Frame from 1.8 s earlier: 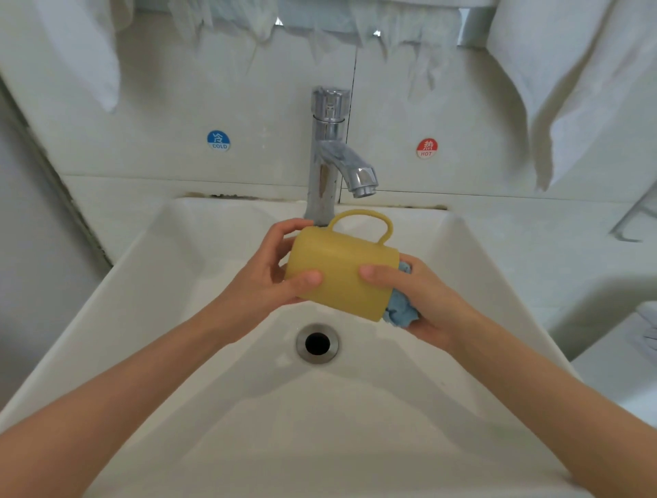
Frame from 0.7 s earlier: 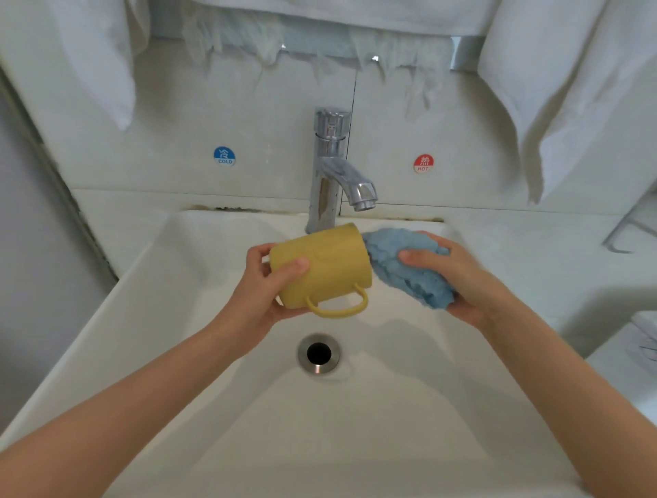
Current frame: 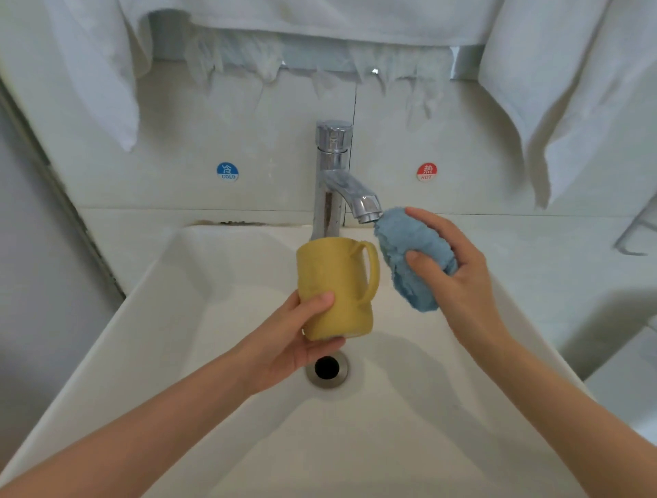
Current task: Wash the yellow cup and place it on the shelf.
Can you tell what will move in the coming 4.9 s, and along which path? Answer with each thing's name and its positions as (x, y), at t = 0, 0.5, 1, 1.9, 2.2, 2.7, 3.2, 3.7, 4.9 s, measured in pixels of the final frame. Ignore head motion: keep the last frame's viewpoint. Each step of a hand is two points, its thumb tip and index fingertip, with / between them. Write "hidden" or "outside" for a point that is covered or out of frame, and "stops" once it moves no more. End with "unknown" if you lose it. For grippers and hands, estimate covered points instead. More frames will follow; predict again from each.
yellow cup: (335, 289) (314, 281) (333, 300) (328, 299) (337, 322) (366, 348) (362, 321) (357, 296) (338, 300)
blue cloth: (414, 257) (373, 305) (374, 285) (380, 299) (395, 301) (385, 311) (389, 281) (401, 274) (390, 294)
left hand: (334, 295)/(338, 286) (311, 277)/(336, 286) (320, 290)/(347, 303) (321, 282)/(351, 311) (326, 323)/(366, 341) (371, 366)/(369, 273) (361, 346)/(348, 272) (341, 328)/(327, 265) (347, 324)/(309, 263)
right hand: (407, 256)/(402, 214) (375, 303)/(349, 285) (369, 301)/(350, 263) (379, 304)/(354, 284) (380, 300)/(370, 281) (379, 313)/(360, 300) (380, 286)/(362, 254) (377, 273)/(376, 245) (379, 284)/(361, 264)

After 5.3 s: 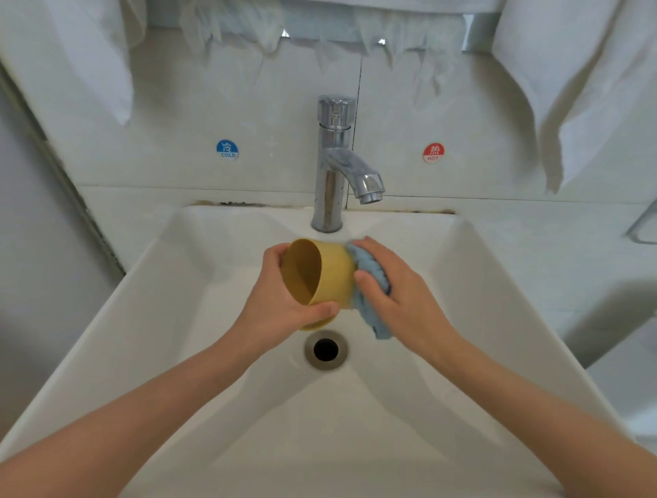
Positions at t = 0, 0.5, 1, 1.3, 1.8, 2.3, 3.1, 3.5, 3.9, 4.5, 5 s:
yellow cup: (326, 274) (345, 266) (332, 264) (341, 261) (348, 263) (341, 262) (340, 260) (339, 268) (330, 276) (339, 264) (331, 262)
blue cloth: (372, 282) (409, 286) (390, 261) (322, 298) (329, 291) (335, 276) (406, 280) (328, 282) (350, 272) (400, 285) (384, 267)
left hand: (339, 302)/(298, 241) (359, 321)/(307, 220) (343, 295)/(304, 237) (337, 302)/(311, 247) (348, 319)/(320, 254) (351, 313)/(322, 243) (357, 295)/(308, 233) (352, 312)/(316, 254) (352, 309)/(312, 248) (349, 312)/(314, 230) (351, 295)/(307, 236)
right hand: (356, 268)/(348, 234) (388, 256)/(373, 240) (370, 276)/(374, 225) (314, 309)/(300, 264) (329, 305)/(308, 264) (323, 288)/(318, 247) (372, 259)/(376, 224) (322, 286)/(308, 253) (342, 270)/(330, 238) (378, 248)/(366, 225) (382, 247)/(381, 220)

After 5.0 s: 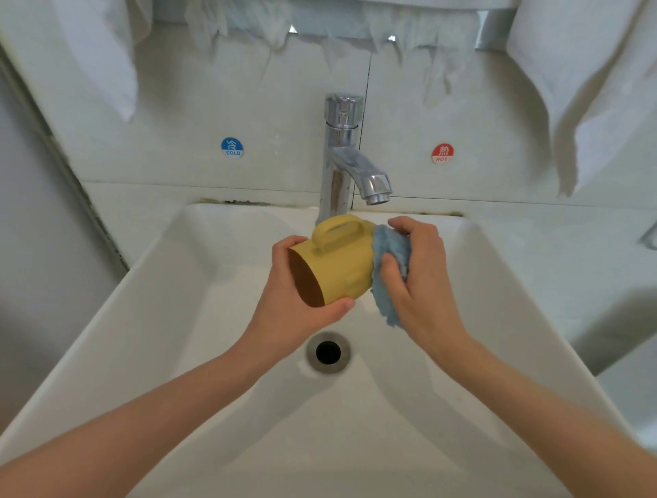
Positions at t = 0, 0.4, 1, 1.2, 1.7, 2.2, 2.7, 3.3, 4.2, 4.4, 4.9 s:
yellow cup: (335, 264) (330, 263) (331, 267) (342, 276) (350, 278) (350, 278) (349, 264) (357, 305) (387, 342) (423, 368) (475, 359)
blue cloth: (389, 270) (342, 297) (357, 286) (395, 281) (414, 259) (411, 306) (424, 282) (367, 274) (460, 267) (476, 259) (507, 264)
left hand: (355, 298)/(311, 237) (356, 303)/(309, 246) (359, 313)/(317, 246) (365, 315)/(326, 244) (368, 325)/(337, 246) (358, 325)/(338, 242) (356, 309)/(322, 211) (362, 334)/(344, 255) (386, 368)/(394, 273) (426, 386)/(456, 286) (493, 359)/(504, 287)
right hand: (388, 249)/(387, 222) (323, 299)/(319, 278) (338, 286)/(331, 267) (374, 268)/(370, 260) (395, 242)/(394, 203) (376, 270)/(370, 221) (402, 249)/(410, 206) (352, 277)/(349, 259) (469, 216)/(465, 228) (495, 213)/(483, 223) (574, 214)/(511, 218)

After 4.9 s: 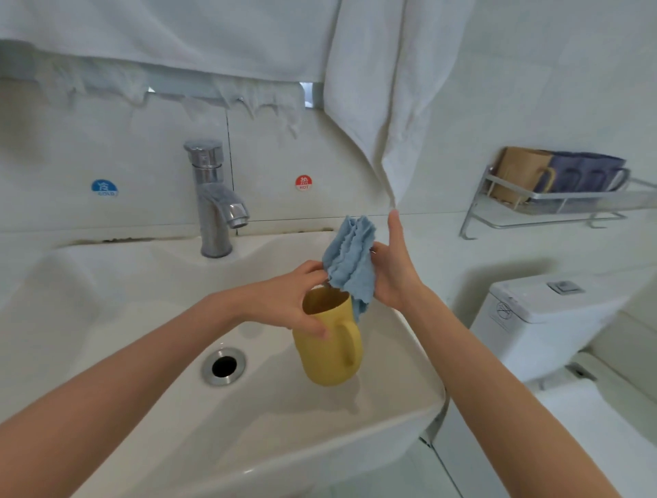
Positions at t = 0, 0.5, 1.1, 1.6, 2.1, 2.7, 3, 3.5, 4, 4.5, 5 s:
yellow cup: (328, 336) (312, 310) (328, 284) (318, 247) (296, 222) (333, 215) (427, 199) outside outside outside outside
blue cloth: (351, 262) (367, 261) (369, 269) (352, 265) (351, 270) (356, 275) (356, 275) (356, 275) (356, 275) (356, 275) hidden
left hand: (334, 331)/(348, 278) (316, 313)/(332, 257) (329, 293)/(345, 236) (321, 261)/(322, 199) (297, 239)/(299, 178) (315, 225)/(343, 159) (411, 187)/(404, 159) outside/(631, 182) outside outside outside
right hand: (382, 220)/(351, 228) (366, 253)/(360, 254) (370, 260)/(377, 240) (356, 255)/(371, 255) (353, 271)/(367, 269) (338, 179)/(323, 214) (453, 164)/(419, 197) outside/(646, 203) outside outside outside

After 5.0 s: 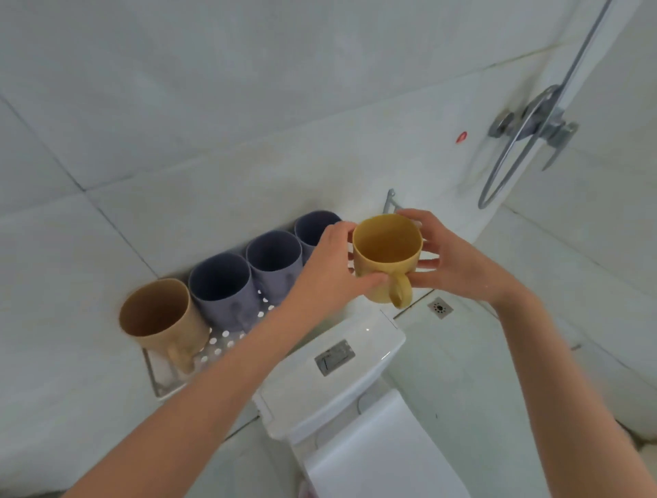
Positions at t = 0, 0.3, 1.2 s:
yellow cup: (386, 257) (384, 212) (362, 218)
left hand: (392, 274)/(366, 225) (389, 223)/(365, 190) (364, 221)/(338, 194)
right hand: (393, 283)/(392, 215) (390, 231)/(391, 184) (362, 233)/(360, 197)

